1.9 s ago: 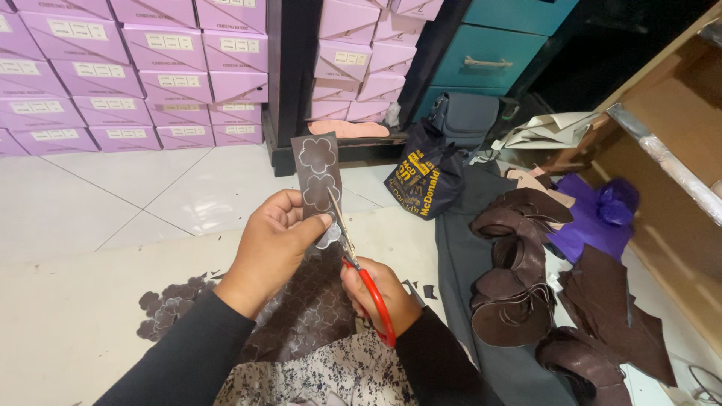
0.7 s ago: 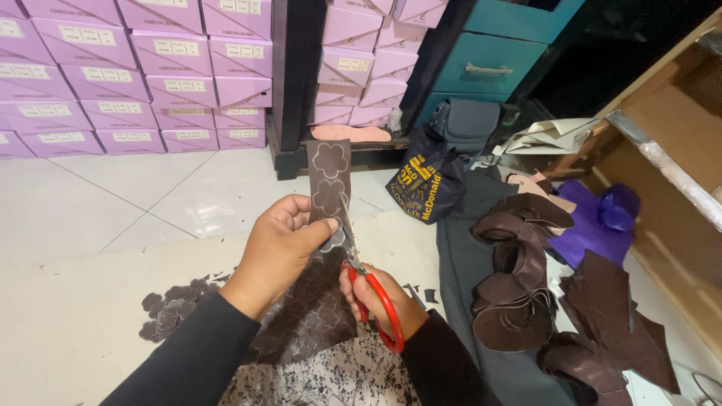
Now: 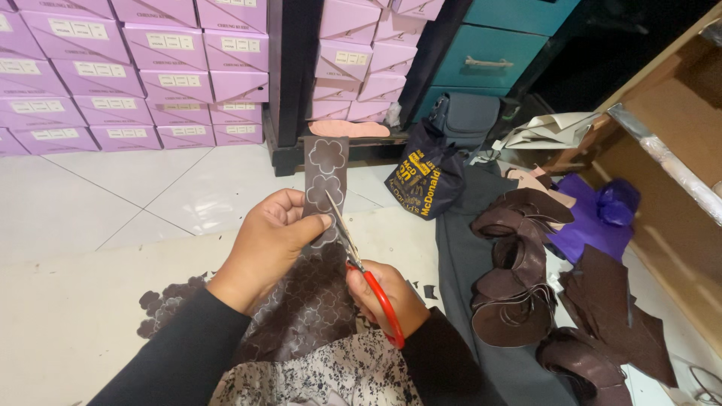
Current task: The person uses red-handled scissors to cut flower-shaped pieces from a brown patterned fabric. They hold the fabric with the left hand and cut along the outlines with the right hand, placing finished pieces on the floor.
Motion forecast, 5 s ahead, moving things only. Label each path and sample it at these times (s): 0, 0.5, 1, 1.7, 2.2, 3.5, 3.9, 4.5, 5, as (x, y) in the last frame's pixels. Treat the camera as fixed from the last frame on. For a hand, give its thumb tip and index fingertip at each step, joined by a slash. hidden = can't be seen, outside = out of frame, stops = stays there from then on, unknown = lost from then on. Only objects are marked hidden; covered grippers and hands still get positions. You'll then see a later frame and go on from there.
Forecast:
brown flower-patterned fabric strip: (325, 187) (325, 189) (354, 186) (352, 188) (348, 196) (351, 209) (358, 215) stops
left hand: (326, 219)/(325, 208) (323, 220)/(320, 206) (335, 214)/(342, 217) (333, 217)/(341, 219) (323, 218)/(331, 223) (321, 211)/(330, 220) (325, 213)/(329, 226) stops
right hand: (354, 271)/(358, 297) (346, 274)/(354, 295) (352, 266)/(347, 283) (351, 266)/(351, 289) (349, 272)/(350, 293) (351, 272)/(355, 298) (350, 274)/(352, 295) (348, 274)/(345, 293) (349, 273)/(352, 296)

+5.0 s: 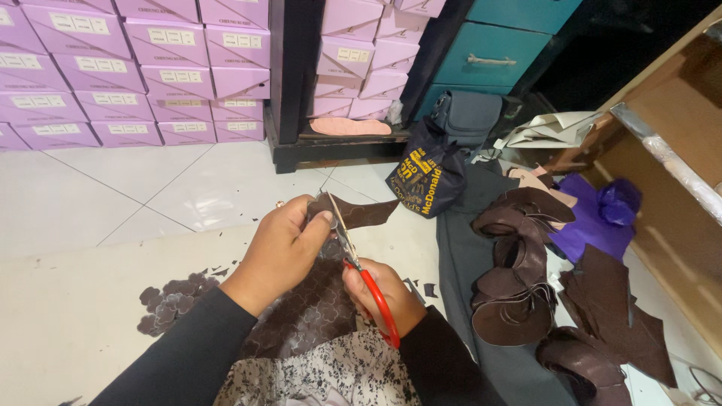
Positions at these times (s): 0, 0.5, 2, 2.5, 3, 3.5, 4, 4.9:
brown flower-patterned fabric strip: (354, 214) (356, 214) (371, 201) (364, 201) (360, 194) (357, 198) stops
left hand: (327, 214)/(327, 224) (330, 217)/(337, 225) (339, 223)/(335, 225) (339, 224)/(340, 226) (340, 222)/(345, 220) (337, 219)/(343, 221) (332, 218)/(338, 223) (339, 220)/(342, 218)

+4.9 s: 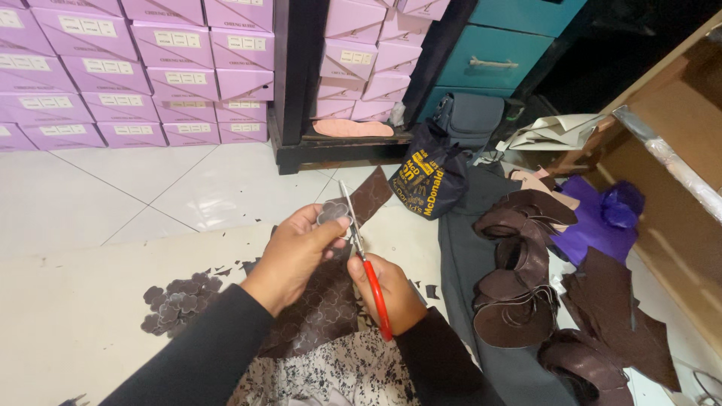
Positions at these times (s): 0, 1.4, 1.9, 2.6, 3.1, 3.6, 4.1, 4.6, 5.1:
brown flower-patterned fabric strip: (361, 200) (342, 209) (348, 211) (340, 210) (341, 209) (337, 210) (337, 209) (331, 211) (333, 204)
left hand: (341, 220)/(345, 218) (333, 216)/(337, 219) (341, 220)/(346, 224) (338, 217)/(343, 219) (336, 218)/(341, 219) (338, 220)/(339, 227) (337, 220)/(338, 228) (323, 218)/(331, 223) (328, 209)/(333, 218)
right hand: (353, 262)/(359, 287) (350, 267)/(359, 292) (354, 265)/(355, 287) (352, 266)/(353, 289) (355, 264)/(357, 290) (356, 264)/(349, 285) (351, 265)/(347, 286) (345, 265)/(344, 287) (344, 261)/(348, 281)

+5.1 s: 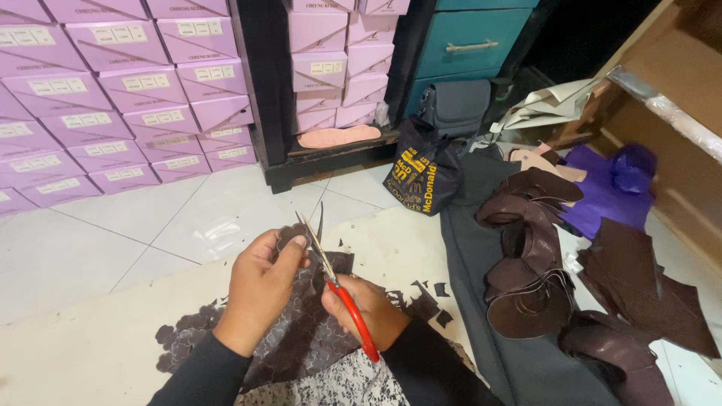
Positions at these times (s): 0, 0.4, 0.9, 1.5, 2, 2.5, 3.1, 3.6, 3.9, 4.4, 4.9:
red-handled scissors: (334, 284) (337, 285) (335, 290) (336, 291) (337, 290) (340, 290) (337, 288) (337, 289) (338, 290) (343, 288) (356, 280)
brown flower-patterned fabric strip: (306, 233) (306, 233) (297, 238) (302, 241) (300, 241) (310, 247) (309, 244) (331, 249) (340, 249) (364, 270) (373, 256)
left hand: (301, 241)/(308, 248) (301, 240)/(307, 244) (297, 245)/(300, 254) (302, 252)/(300, 266) (299, 251)/(303, 256) (307, 252)/(309, 255) (306, 247)/(308, 249) (303, 247)/(304, 254) (303, 247)/(305, 253) (306, 248)/(307, 249) (320, 252)/(318, 252)
right hand: (323, 292)/(333, 309) (330, 288)/(342, 313) (325, 297)/(343, 318) (326, 298)/(331, 313) (329, 298)/(332, 314) (330, 295)/(333, 313) (329, 291)/(334, 312) (328, 293)/(336, 317) (329, 293)/(339, 319) (336, 282)/(339, 317) (377, 261)/(349, 307)

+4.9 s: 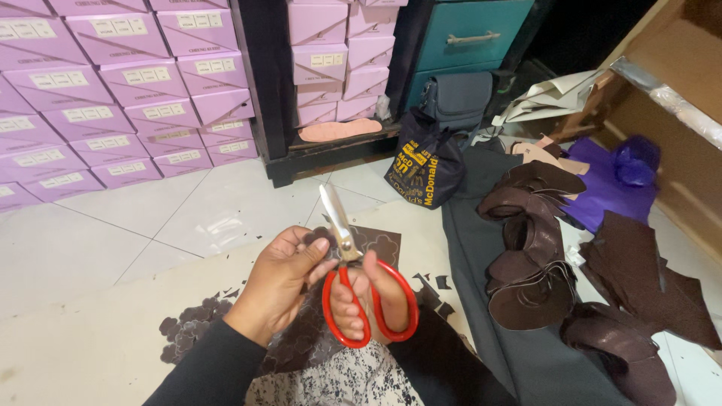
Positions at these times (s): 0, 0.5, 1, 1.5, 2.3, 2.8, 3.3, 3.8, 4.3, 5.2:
red-handled scissors: (357, 268) (403, 232) (412, 231) (423, 232) (337, 168) (319, 190) (303, 225) (294, 233) (303, 231) (312, 229)
brown flower-patterned fabric strip: (373, 245) (352, 242) (361, 240) (375, 240) (268, 189) (274, 173) (211, 180) (223, 185) (233, 185) (240, 180)
small brown fabric flower: (318, 240) (314, 239) (302, 221) (207, 276) hidden hidden hidden hidden hidden hidden
left hand: (321, 241)/(319, 241) (316, 236)/(317, 238) (288, 224)/(301, 218) (216, 268)/(206, 271) (272, 202)/(277, 196) (283, 190)/(286, 185) (237, 186)/(233, 182) (250, 187)/(247, 192) (261, 188)/(260, 194) (268, 189)/(267, 194)
right hand: (378, 250)/(350, 295) (369, 242)/(370, 235) (375, 239)/(372, 225) (389, 237)/(390, 231) (304, 187)/(318, 194) (291, 214)/(306, 207) (280, 240)/(303, 245) (281, 236)/(292, 260) (290, 232)/(300, 257) (298, 236)/(306, 253)

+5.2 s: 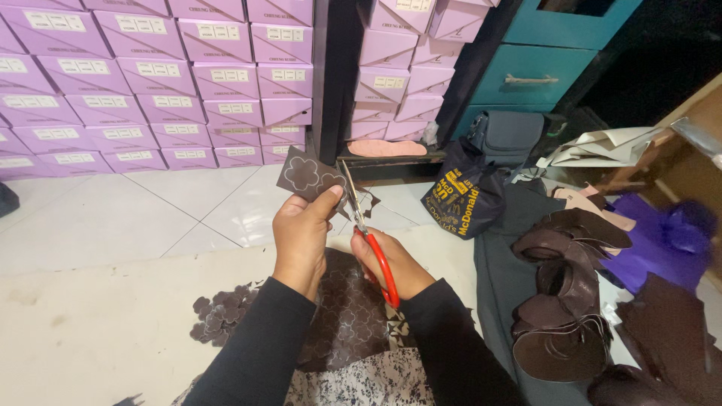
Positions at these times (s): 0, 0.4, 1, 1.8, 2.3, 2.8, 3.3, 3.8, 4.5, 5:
brown flower-patterned fabric strip: (311, 177) (313, 178) (308, 176) (308, 175) (315, 178) (315, 187) (321, 193) (314, 192) (311, 179) (319, 180)
right hand: (354, 236)/(355, 254) (354, 237)/(357, 255) (355, 234)/(364, 259) (353, 238)/(366, 256) (357, 237)/(364, 255) (357, 236)/(362, 258) (353, 229)/(359, 257) (351, 231)/(362, 260) (357, 239)/(363, 267) (361, 238)/(363, 267)

